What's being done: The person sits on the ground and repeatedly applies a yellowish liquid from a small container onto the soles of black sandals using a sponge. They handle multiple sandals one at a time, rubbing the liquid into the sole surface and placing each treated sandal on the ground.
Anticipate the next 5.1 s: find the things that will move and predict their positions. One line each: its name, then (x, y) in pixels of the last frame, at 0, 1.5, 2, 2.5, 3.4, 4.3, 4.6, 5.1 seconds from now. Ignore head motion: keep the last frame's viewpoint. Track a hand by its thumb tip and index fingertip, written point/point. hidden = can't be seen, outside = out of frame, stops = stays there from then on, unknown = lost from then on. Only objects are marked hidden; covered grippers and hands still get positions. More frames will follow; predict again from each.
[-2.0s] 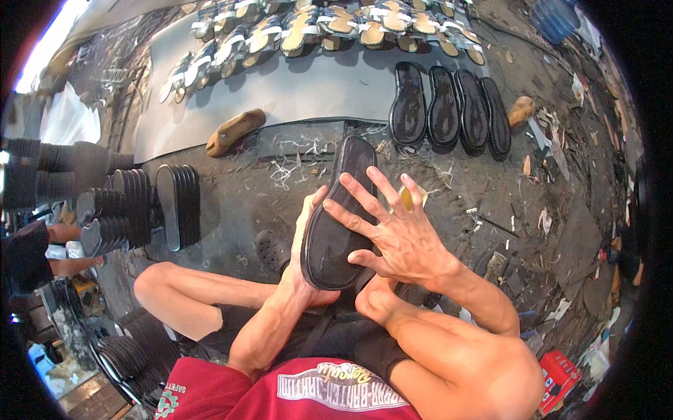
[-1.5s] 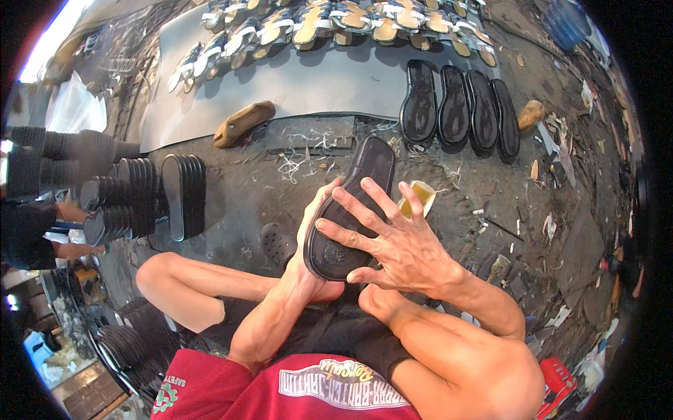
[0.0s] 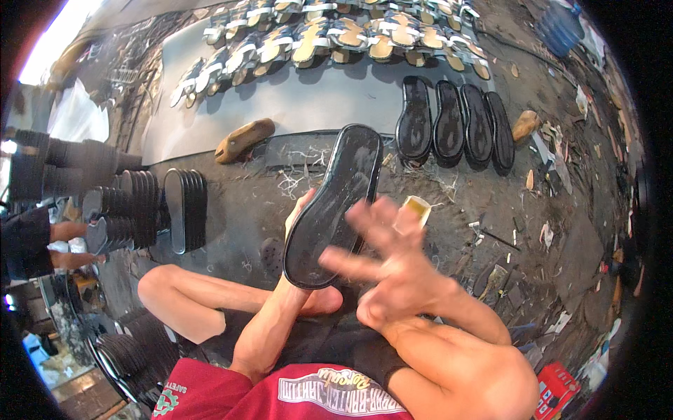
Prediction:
black sandal sole: (332, 207) (374, 117) stops
small tub of yellow liquid: (413, 213) (413, 213) (409, 216) (402, 209) (399, 211) (399, 211) (394, 209) (331, 202)
left hand: (312, 189)/(360, 185) (343, 123)/(332, 116) (367, 207)/(362, 193) (128, 230)/(111, 202) (254, 163)/(241, 136) (252, 278)/(227, 277) (221, 274)/(191, 273) (197, 210)/(163, 204)
right hand: (352, 294)/(331, 255) (438, 230)/(439, 211) (398, 239)/(433, 194) (404, 235)/(426, 191) (493, 186)/(494, 144) (458, 199)/(475, 162) (394, 230)/(397, 171) (343, 221)/(320, 169)

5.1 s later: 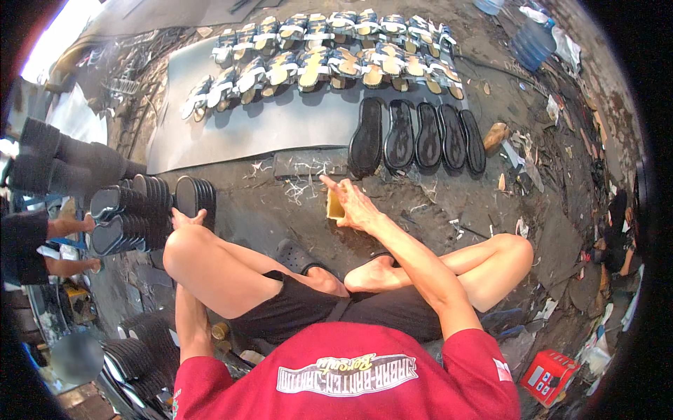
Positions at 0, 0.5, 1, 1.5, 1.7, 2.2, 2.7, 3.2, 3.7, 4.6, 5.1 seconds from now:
black sandal sole: (186, 199) (184, 200) (86, 253) (219, 233) (282, 221) (296, 206) (309, 232) (315, 251) (306, 258) (294, 264) (295, 260)
left hand: (204, 216)/(170, 210) (202, 214)/(169, 214) (70, 255)/(71, 227) (185, 213)/(229, 183) (236, 197)/(292, 172) (281, 227)/(310, 177) (272, 232)/(314, 200) (264, 209)/(315, 190) (270, 191)/(327, 179) (272, 180)/(330, 180) (274, 176)/(321, 166)
right hand: (342, 224)/(324, 178) (340, 233)/(329, 191) (325, 223)/(335, 208) (371, 172)/(339, 198) (404, 136)/(328, 157) (311, 256)/(319, 165) (298, 240)/(312, 152) (313, 221)/(307, 150) (327, 213)/(312, 155) (328, 245)/(301, 194) (325, 272)/(299, 221)

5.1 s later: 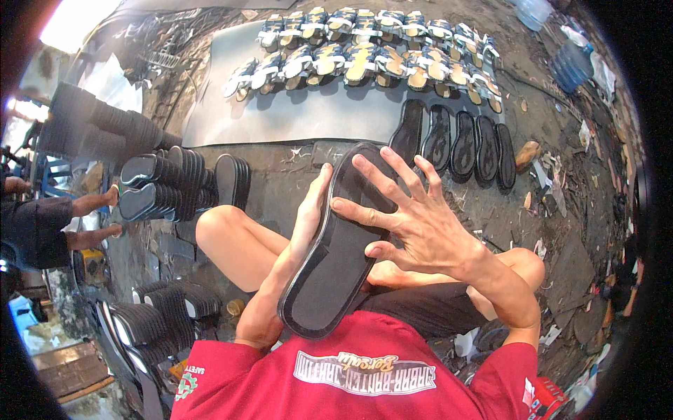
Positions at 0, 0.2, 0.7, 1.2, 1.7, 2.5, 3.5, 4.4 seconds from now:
black sandal sole: (336, 244) (337, 236) (338, 218) (339, 210) (348, 214) (342, 252) (283, 198) (313, 194)
left hand: (322, 163)/(365, 160) (309, 161)/(352, 154) (292, 150)/(346, 146) (300, 143)/(348, 141) (322, 140)/(359, 143) (336, 215)/(364, 185) (226, 176)/(252, 152) (284, 214)/(294, 153)
right hand: (360, 259)/(341, 209) (357, 268)/(336, 220) (351, 283)/(326, 236) (344, 308)/(318, 260) (341, 315)/(312, 274) (356, 280)/(323, 201) (365, 206)/(368, 199) (312, 235)/(324, 162)

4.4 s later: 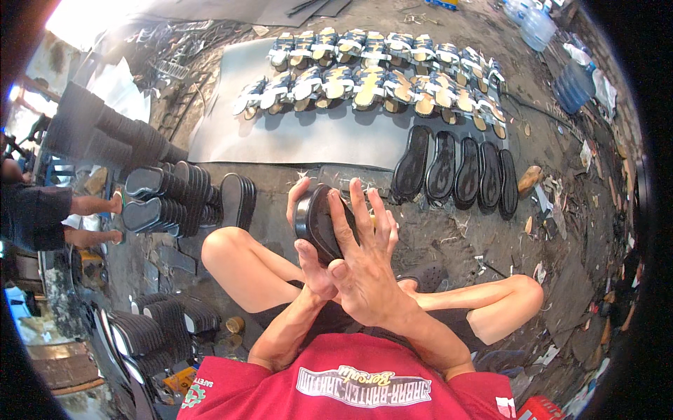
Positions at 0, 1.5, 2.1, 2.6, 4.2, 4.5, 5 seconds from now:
black sandal sole: (324, 226) (319, 269) (320, 259) (326, 206) (340, 225) (341, 221) (344, 226)
left hand: (296, 246)/(306, 183) (304, 178)/(346, 175) (299, 171)/(340, 160) (284, 198)/(332, 176) (302, 212)/(341, 201) (305, 204)/(346, 192) (307, 205)/(348, 194)
right hand: (322, 266)/(335, 194) (343, 243)/(326, 193) (324, 291)/(301, 244) (399, 233)/(395, 169) (355, 226)/(348, 183) (347, 239)/(336, 198) (345, 253)/(332, 215)

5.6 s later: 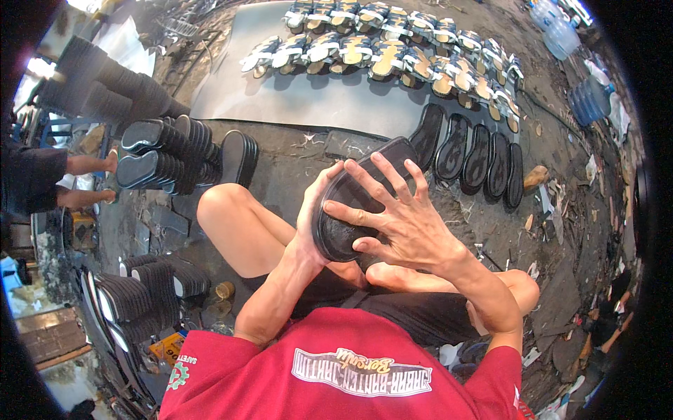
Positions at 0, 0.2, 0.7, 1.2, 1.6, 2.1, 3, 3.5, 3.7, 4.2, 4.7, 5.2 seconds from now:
black sandal sole: (362, 202) (364, 206) (362, 207) (367, 169) (328, 165) (285, 170) (340, 199) (332, 204) (334, 199) (338, 193) (364, 109) (406, 115)
left hand: (323, 170)/(353, 161) (326, 170)/(352, 160) (331, 163)/(368, 162) (312, 161)/(349, 157) (275, 166)/(330, 148) (263, 169)/(319, 151) (307, 177)/(363, 180) (312, 172)/(354, 172) (309, 169)/(351, 166) (308, 171)/(354, 170) (332, 117)/(357, 116) (377, 113)/(374, 121)
right hand: (349, 250)/(330, 211) (347, 257)/(324, 222) (371, 266)/(339, 239) (361, 229)/(351, 193) (381, 200)/(385, 191) (373, 219)/(379, 210) (384, 171)/(386, 129) (369, 219)/(357, 178) (351, 250)/(336, 209) (358, 205)/(350, 167) (504, 196)/(488, 169) (483, 217)/(471, 202)

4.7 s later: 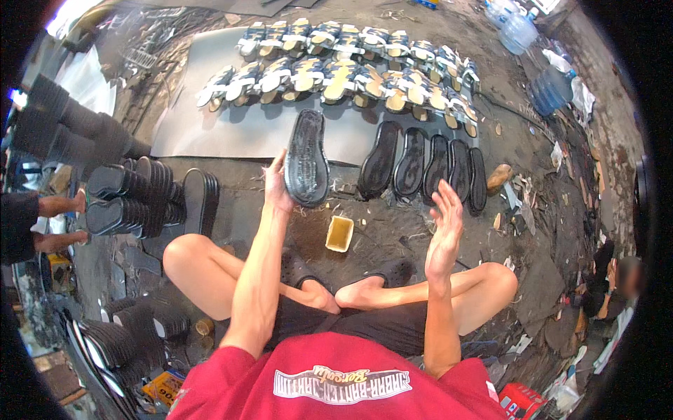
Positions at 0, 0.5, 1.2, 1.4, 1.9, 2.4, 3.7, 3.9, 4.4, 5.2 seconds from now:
black sandal sole: (307, 157) (358, 144) (353, 151) stops
black sandal sole: (195, 202) (195, 202) (195, 202) (196, 196) (138, 161) (326, 248) (331, 257) (329, 252) (334, 248) (332, 266)
left hand: (289, 149)/(313, 145) (334, 138)/(332, 146) (216, 214)/(185, 193) (210, 217)/(180, 202) (139, 151)/(140, 135) (265, 205)/(322, 182) (289, 212)/(329, 196) (296, 215)/(321, 183) (318, 236)/(319, 183) (286, 207)/(333, 198)
right hand: (463, 211)/(446, 185) (446, 232)/(433, 218) (328, 240)/(339, 222) (338, 238)/(345, 236) (443, 168)/(392, 179) (355, 208)/(332, 155) (322, 218)/(331, 154) (316, 235)/(334, 168) (313, 245)/(339, 168) (322, 218)/(328, 160)

